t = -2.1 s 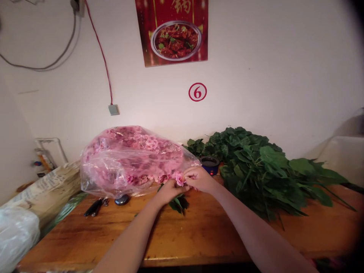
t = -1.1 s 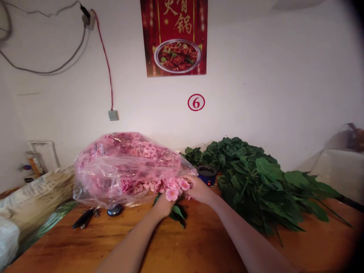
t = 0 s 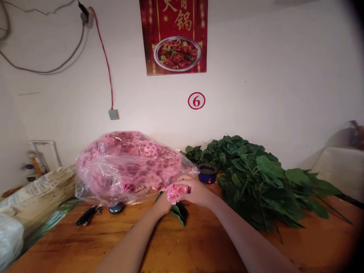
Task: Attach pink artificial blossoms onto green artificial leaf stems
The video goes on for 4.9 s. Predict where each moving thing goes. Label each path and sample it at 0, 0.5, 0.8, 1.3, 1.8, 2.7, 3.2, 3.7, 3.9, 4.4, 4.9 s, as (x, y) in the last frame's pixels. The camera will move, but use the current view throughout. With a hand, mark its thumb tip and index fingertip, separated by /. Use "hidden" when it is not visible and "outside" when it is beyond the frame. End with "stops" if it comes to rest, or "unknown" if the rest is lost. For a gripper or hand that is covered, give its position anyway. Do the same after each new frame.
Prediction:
pink artificial blossom: (178, 190) (174, 196) (190, 173) (209, 165) (209, 166) (212, 165) (194, 171) stops
left hand: (184, 197)/(187, 190) (185, 196)/(187, 197) (186, 195)/(184, 199) (185, 196)/(179, 200) (185, 198)/(179, 201) (186, 198)/(178, 200) (182, 197)/(174, 197) stops
right hand: (178, 199)/(173, 186) (179, 193)/(173, 196) (192, 173)/(190, 173) (213, 165)/(212, 166) (214, 167)/(211, 168) (215, 165)/(214, 166) (198, 175)/(197, 172) stops

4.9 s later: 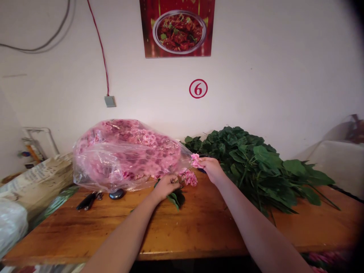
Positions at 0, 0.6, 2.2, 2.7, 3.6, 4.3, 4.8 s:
pink artificial blossom: (196, 160) (197, 161) hidden (190, 164) (185, 170) (185, 172) (185, 174)
left hand: (180, 185)/(174, 186) (180, 186)/(173, 186) (181, 187)/(173, 187) (182, 182)/(175, 190) (183, 185)/(177, 193) stops

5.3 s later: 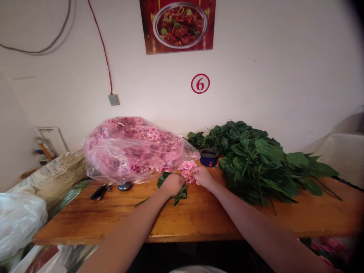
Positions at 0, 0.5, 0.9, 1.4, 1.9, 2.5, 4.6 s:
pink artificial blossom: (188, 167) (191, 159) (193, 155) (193, 153) (195, 152) (197, 151) (203, 170)
left hand: (187, 180)/(183, 187) (188, 177)/(182, 184) (185, 181)/(183, 180) (183, 177)/(183, 177) (181, 179)/(185, 173) (185, 178)/(190, 178) (172, 163)/(175, 162)
right hand: (194, 176)/(191, 178) (193, 168)/(194, 171) (196, 164)/(194, 166) (196, 162)/(195, 163) (197, 160)/(196, 162) (199, 160)/(197, 162) (154, 177)/(154, 176)

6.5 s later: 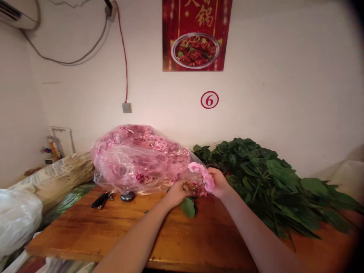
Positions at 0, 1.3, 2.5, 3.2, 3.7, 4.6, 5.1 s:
pink artificial blossom: (196, 168) (184, 189) (224, 164) (221, 167) (222, 166) (203, 173) (205, 172)
left hand: (196, 195)/(194, 189) (192, 190)/(192, 192) (198, 194)/(195, 195) (195, 197)/(195, 195) (193, 195)/(193, 194) (188, 192)/(187, 193) (188, 190)/(187, 191)
right hand: (203, 175)/(199, 180) (186, 186)/(185, 186) (227, 162)/(225, 163) (225, 166)/(221, 170) (228, 166)/(223, 168) (206, 176)/(204, 176) (211, 177)/(208, 173)

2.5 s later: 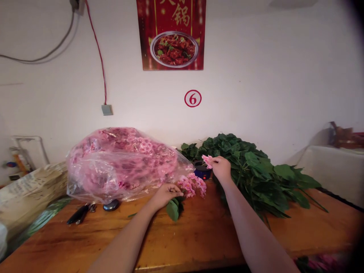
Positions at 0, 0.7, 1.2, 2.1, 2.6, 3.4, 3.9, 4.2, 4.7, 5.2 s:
pink artificial blossom: (208, 161) (205, 164) (206, 163) (187, 173) (190, 171) (188, 173) (186, 181) (186, 182) (182, 186) (183, 185)
left hand: (183, 194)/(181, 196) (181, 197)/(181, 195) (179, 195)/(179, 194) (174, 193)/(173, 194) (174, 191)/(173, 192) (174, 190)/(173, 192) (178, 195)/(176, 195) (177, 194)/(175, 195) (175, 198)/(175, 197) (173, 199)/(175, 198)
right hand: (210, 159)/(208, 160) (209, 163)/(205, 166) (211, 163)/(208, 165) (190, 175)/(188, 175) (195, 175)/(192, 172) (191, 177)/(191, 176) (184, 186)/(185, 184) (187, 193)/(186, 190) (189, 190)/(185, 192) (187, 190)/(185, 193)

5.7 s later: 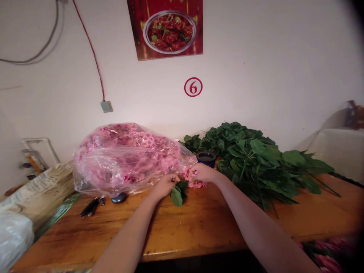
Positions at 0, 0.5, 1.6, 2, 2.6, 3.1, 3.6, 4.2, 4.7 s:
green artificial leaf stem: (177, 193) (178, 199) (177, 203) (178, 196) (178, 194) (178, 198) stops
pink artificial blossom: hidden hidden (170, 168) (182, 169) (180, 171) (180, 175) (176, 177) (175, 183) (174, 183)
left hand: (179, 186)/(180, 186) (182, 186)/(180, 189) (183, 191)/(181, 194) (182, 187)/(183, 187) (183, 181)/(181, 187) (185, 186)/(186, 181) (183, 184)/(187, 179) (184, 186)/(187, 182) (184, 183)/(188, 179)
right hand: (191, 180)/(190, 182) (186, 169)/(185, 172) (172, 166)/(169, 167) (190, 169)/(186, 170) (188, 175)/(180, 176) (181, 187)/(177, 168) (179, 184)/(175, 171) (184, 182)/(169, 177) (178, 183)/(170, 182)

